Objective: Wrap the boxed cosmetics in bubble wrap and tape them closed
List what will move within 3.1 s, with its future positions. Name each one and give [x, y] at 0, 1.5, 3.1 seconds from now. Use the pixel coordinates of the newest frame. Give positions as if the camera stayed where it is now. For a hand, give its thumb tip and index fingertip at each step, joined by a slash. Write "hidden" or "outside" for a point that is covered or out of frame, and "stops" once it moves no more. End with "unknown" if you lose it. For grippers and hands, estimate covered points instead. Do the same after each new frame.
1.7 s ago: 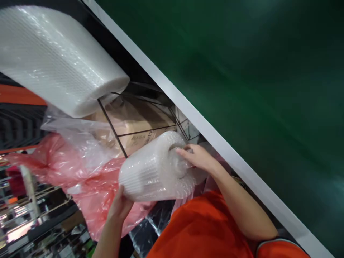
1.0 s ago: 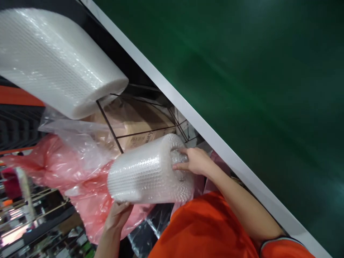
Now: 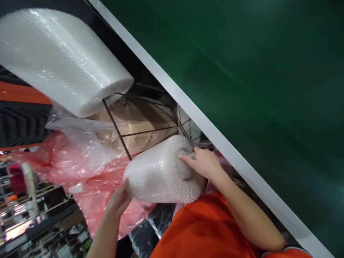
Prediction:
left hand: [131, 178]/[132, 176] [119, 175]/[122, 174] [135, 184]/[136, 176]
right hand: [180, 156]/[193, 152] [181, 165]/[186, 155] [190, 172]/[191, 151]

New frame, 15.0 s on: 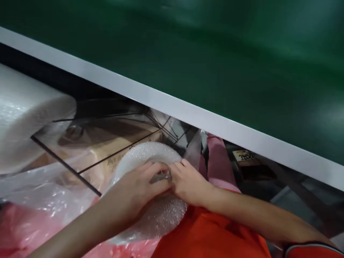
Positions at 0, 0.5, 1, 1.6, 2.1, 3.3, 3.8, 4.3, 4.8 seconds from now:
small roll of bubble wrap: [146, 190] [149, 191] [149, 192] [148, 189] [150, 187] [153, 185] [151, 186] [149, 192] [143, 201]
left hand: [161, 183]/[168, 186] [151, 184]/[155, 189] [157, 186]/[158, 188] [157, 176]/[159, 178] [160, 164]/[159, 171] [160, 173]/[162, 177] [157, 171]/[162, 175] [155, 179]/[162, 178] [154, 189]/[159, 190]
right hand: [167, 183]/[170, 181] [173, 188]/[165, 185] [174, 180]/[171, 184] [172, 174]/[170, 175] [169, 164]/[170, 163] [178, 163]/[174, 165] [174, 166]/[170, 166] [172, 170]/[167, 171] [163, 178]/[163, 180]

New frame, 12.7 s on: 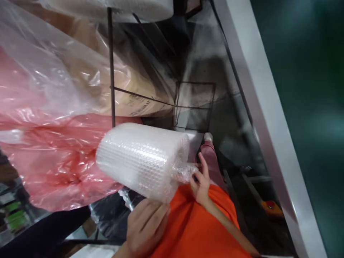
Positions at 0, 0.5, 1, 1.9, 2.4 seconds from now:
left hand: [162, 208]/[168, 207] [180, 182]/[178, 180] [173, 182]/[175, 175] [173, 177]/[175, 173] [169, 179]/[172, 176]
right hand: [189, 174]/[186, 176] [184, 175]/[184, 182] [184, 177]/[183, 179] [184, 179]/[183, 186] [182, 181]/[174, 186]

